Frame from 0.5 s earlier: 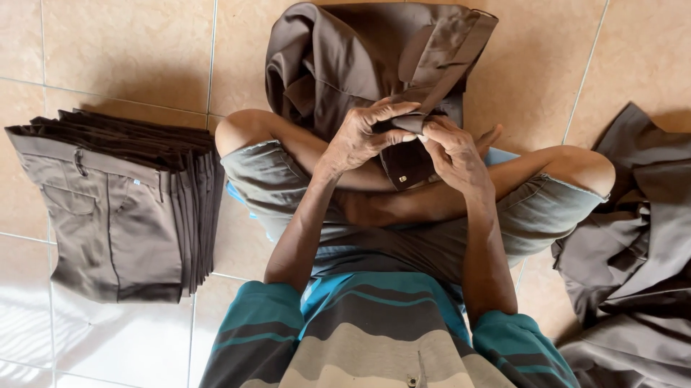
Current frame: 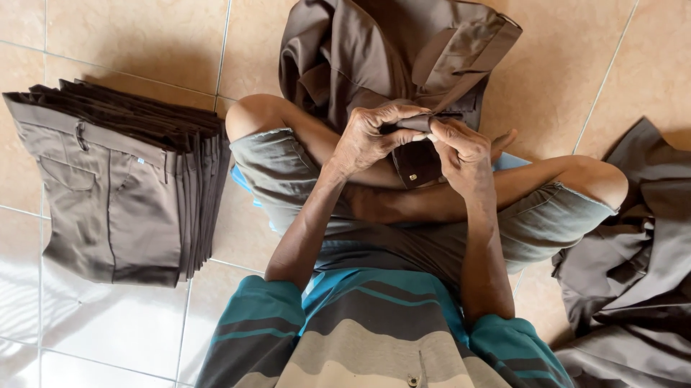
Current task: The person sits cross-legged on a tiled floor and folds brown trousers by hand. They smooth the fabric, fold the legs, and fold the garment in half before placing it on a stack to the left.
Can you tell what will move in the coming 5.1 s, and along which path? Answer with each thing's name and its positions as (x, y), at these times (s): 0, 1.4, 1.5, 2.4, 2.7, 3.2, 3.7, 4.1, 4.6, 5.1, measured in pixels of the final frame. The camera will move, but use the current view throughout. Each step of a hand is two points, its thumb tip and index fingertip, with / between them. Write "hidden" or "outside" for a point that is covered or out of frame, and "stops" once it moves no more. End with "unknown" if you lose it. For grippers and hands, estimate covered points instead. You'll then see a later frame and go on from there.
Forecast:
brown trousers: (394, 65) (393, 75) (395, 67) (374, 66) (369, 66) (369, 71) (448, 45) (449, 50) (455, 58) (435, 50)
left hand: (428, 138)/(431, 109) (315, 62)/(313, 69) (307, 43)/(305, 39) (422, 109)/(438, 94) (427, 115)/(430, 85) (478, 88)/(500, 62) outside (295, 58)/(279, 68) (289, 56)/(271, 63) (273, 46)/(263, 53)
right hand: (435, 128)/(429, 115) (464, 150)/(446, 150) (463, 136)/(453, 143) (441, 131)/(447, 120) (439, 108)/(444, 97) (282, 94)/(285, 65) (462, 102)/(454, 92) (483, 99)/(495, 101) (479, 103)/(472, 96) (470, 91)/(458, 94)

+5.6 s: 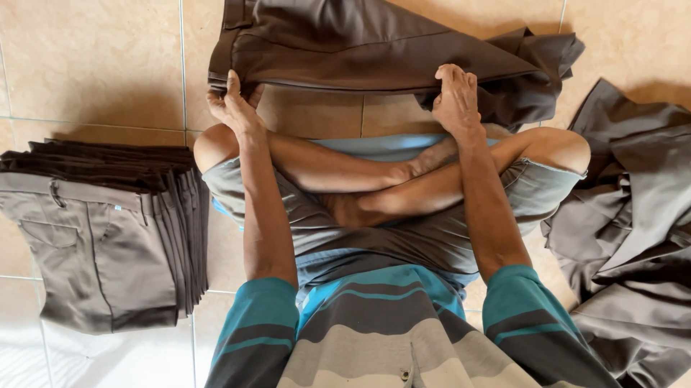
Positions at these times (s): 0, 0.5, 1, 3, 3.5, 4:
brown trousers: (394, 54) (395, 52) (393, 57) (369, 67) (310, 46) (325, 13)
left hand: (229, 74)/(224, 84) (228, 72)/(220, 84) (228, 74)/(223, 84) (322, 40)/(338, 26) unknown
right hand: (448, 96)/(438, 77) (426, 80)/(431, 76) (425, 96)/(421, 83) (396, 55)/(395, 54) (429, 73)/(433, 75) (492, 35)/(490, 25)

